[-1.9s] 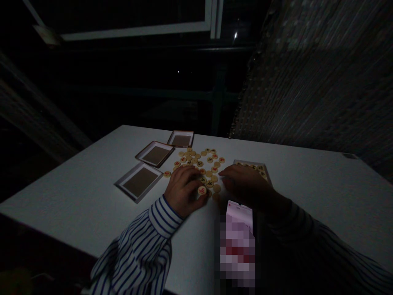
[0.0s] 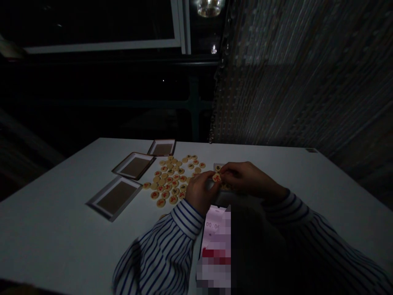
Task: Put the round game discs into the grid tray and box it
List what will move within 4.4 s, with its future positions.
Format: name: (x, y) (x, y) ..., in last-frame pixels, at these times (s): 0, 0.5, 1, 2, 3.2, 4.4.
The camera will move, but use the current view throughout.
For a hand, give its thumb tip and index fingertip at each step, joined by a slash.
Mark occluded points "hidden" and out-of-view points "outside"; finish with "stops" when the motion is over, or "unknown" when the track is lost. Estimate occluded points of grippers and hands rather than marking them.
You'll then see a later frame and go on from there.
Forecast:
round wooden disc with red character: (217, 178) (218, 177) (219, 177) (218, 176) (222, 171) (236, 175)
left hand: (219, 181)/(216, 174) (222, 180)/(217, 176) (219, 177)/(218, 176) (218, 177)/(215, 174) (216, 177)/(215, 175) (216, 190)/(220, 185)
right hand: (222, 177)/(220, 176) (222, 177)/(219, 177) (221, 177)/(218, 176) (220, 178)/(216, 174) (222, 177)/(218, 168) (238, 178)/(235, 173)

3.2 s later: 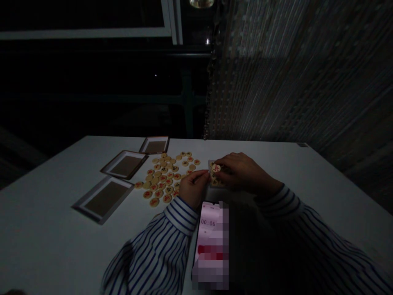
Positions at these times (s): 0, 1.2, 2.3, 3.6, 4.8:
round wooden disc with red character: (216, 168) (231, 172) (232, 179) stops
left hand: (210, 174)/(209, 172) (210, 187)/(215, 182) stops
right hand: (217, 173)/(213, 164) (232, 174)/(229, 170) (232, 181)/(232, 181) (234, 183)/(232, 183) (235, 183)/(232, 183)

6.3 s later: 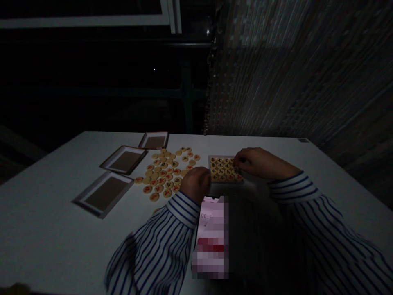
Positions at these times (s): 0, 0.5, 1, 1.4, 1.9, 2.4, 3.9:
round wooden disc with red character: hidden hidden hidden (157, 213) (157, 213) (157, 213) (155, 201)
left hand: (208, 175)/(210, 172) (193, 161)/(193, 159) (167, 155)/(167, 154) (160, 164)/(160, 164) (154, 188)/(154, 187) (161, 220)/(159, 205) (161, 206)/(160, 193)
right hand: (238, 163)/(235, 165) (235, 161)/(232, 162) (231, 159)/(229, 160) (223, 160)/(222, 161) (206, 170)/(206, 171) (174, 207)/(174, 200) (178, 191)/(179, 187)

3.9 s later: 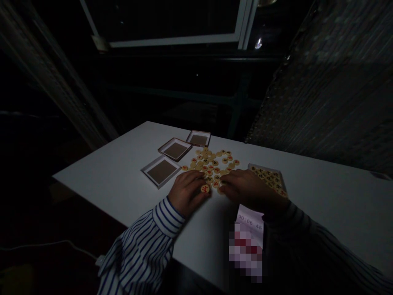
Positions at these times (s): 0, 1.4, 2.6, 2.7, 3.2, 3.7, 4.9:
round wooden disc with red character: (205, 188) (247, 166) (252, 176) stops
left hand: (208, 194)/(208, 183) (248, 171)/(247, 161) (251, 181)/(249, 171) (252, 181)/(250, 170) (250, 175)/(249, 172) stops
right hand: (223, 187)/(222, 184) (269, 169)/(262, 166) (256, 176)/(253, 176) (257, 176)/(252, 175) stops

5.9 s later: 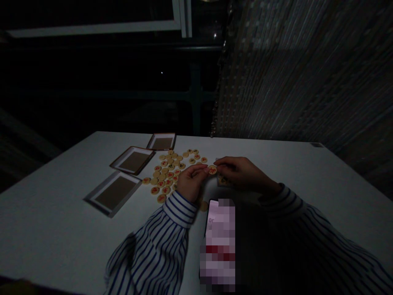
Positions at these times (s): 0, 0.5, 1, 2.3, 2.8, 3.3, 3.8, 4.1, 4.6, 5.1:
round wooden disc with red character: (212, 170) (213, 169) (214, 172) (214, 170) (219, 165) (227, 166) (229, 175) (230, 177) stops
left hand: (212, 169)/(208, 167) (212, 170)/(209, 167) (214, 170)/(210, 169) (213, 170)/(210, 168) (212, 174)/(212, 172) (213, 181)/(215, 176) stops
right hand: (219, 169)/(213, 166) (219, 170)/(214, 166) (219, 171)/(212, 168) (215, 174)/(211, 166) (221, 170)/(217, 161) (229, 168)/(223, 162) (232, 177)/(231, 177) (233, 178)/(233, 180) (234, 180)/(234, 182) (235, 181)/(233, 183)

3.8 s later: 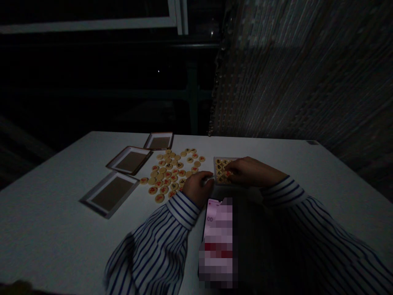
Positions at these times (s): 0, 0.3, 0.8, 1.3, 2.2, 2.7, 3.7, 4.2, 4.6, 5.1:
left hand: (212, 180)/(213, 176) (212, 180)/(213, 175) (212, 180)/(214, 175) (212, 180)/(214, 175) (211, 180)/(213, 175) (211, 180)/(213, 175) (208, 176)/(209, 172) (194, 163)/(194, 161) (186, 155)/(184, 153) (172, 159)/(172, 159)
right hand: (230, 175)/(229, 176) (231, 177)/(231, 178) (232, 178)/(232, 180) (233, 180)/(231, 182) (232, 181)/(228, 182) (233, 181)/(230, 182) (236, 165)/(231, 164) (235, 160)/(228, 156) (234, 158)/(227, 153) (229, 157)/(223, 153)

